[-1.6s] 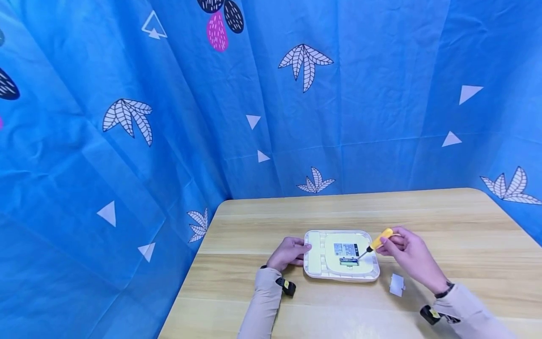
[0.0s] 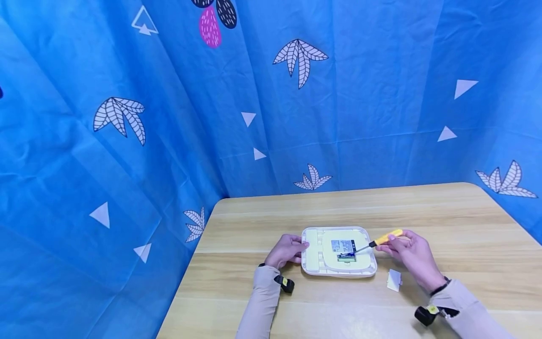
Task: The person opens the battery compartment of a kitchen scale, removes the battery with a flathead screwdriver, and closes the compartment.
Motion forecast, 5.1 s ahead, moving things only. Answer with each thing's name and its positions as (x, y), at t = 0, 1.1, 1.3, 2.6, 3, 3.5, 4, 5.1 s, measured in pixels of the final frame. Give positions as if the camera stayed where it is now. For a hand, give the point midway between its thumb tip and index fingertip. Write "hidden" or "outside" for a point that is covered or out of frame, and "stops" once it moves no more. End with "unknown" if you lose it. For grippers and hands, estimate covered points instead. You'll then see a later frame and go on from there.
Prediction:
yellow-handled flathead screwdriver: (379, 242) (380, 243) (381, 243) (370, 243) (365, 244) (374, 244) (380, 246) (375, 246)
right hand: (386, 237) (388, 238) (389, 237) (372, 240) (364, 245) (377, 241) (387, 242) (380, 246)

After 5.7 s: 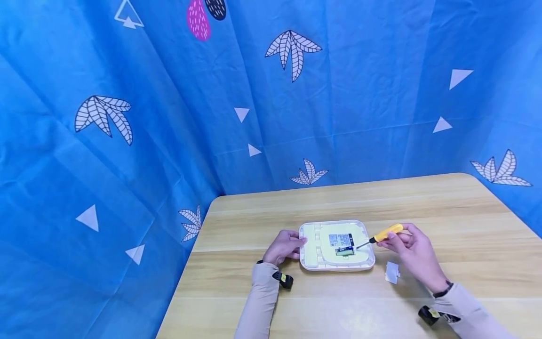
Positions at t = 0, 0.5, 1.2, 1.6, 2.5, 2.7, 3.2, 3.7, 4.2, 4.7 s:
yellow-handled flathead screwdriver: (379, 237) (402, 230) (414, 230) (408, 243) (410, 246) (409, 245) (408, 246) stops
right hand: (387, 234) (410, 227) (417, 233) (410, 241) (409, 257) (409, 257) (407, 255) (397, 249) (364, 246) (344, 253)

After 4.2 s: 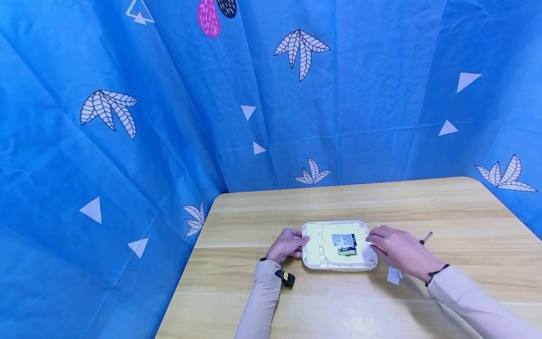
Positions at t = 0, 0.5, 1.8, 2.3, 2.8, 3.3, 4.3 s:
green battery: (347, 252) (347, 252) (344, 251) (345, 252) (345, 251) (347, 251) (358, 251)
right hand: (368, 247) (348, 253) (350, 253) (353, 253) (352, 252) (356, 251) (366, 248)

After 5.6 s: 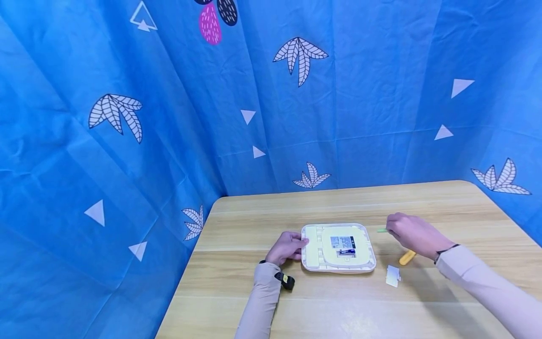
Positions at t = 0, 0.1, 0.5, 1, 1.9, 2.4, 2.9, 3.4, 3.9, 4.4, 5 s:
green battery: (384, 231) (386, 227) (394, 223) (396, 227) (397, 229) stops
right hand: (388, 236) (390, 233) (398, 227) (401, 231) (403, 236) (404, 236) (404, 236) (394, 227) (372, 229) (359, 242) (350, 254)

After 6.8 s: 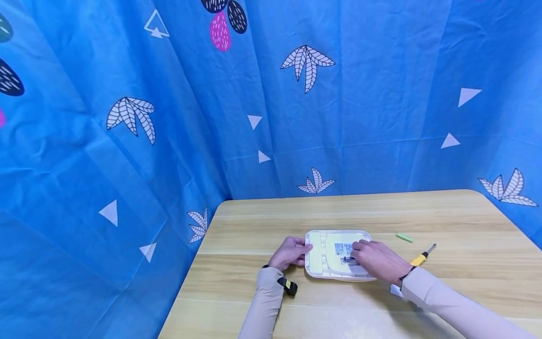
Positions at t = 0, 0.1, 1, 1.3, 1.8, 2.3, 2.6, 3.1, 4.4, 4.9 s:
dark blue and silver battery: (351, 259) (351, 259) (364, 252) (368, 248) (376, 243) (387, 241) (391, 243) (398, 245) (400, 241) (401, 241)
right hand: (355, 260) (355, 259) (371, 252) (375, 252) (381, 248) (391, 248) (396, 249) (402, 250) (404, 247) (409, 246)

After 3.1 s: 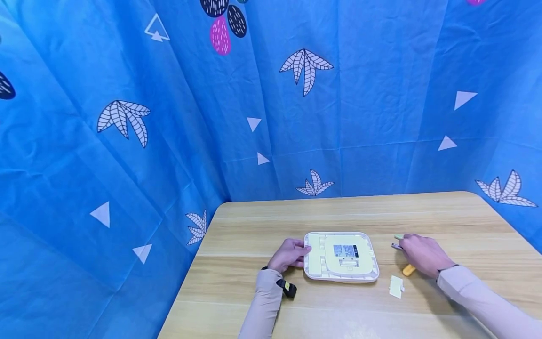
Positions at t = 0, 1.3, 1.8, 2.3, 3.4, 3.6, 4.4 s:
right hand: (402, 252) (404, 249) (409, 248) (405, 263) (397, 289) stops

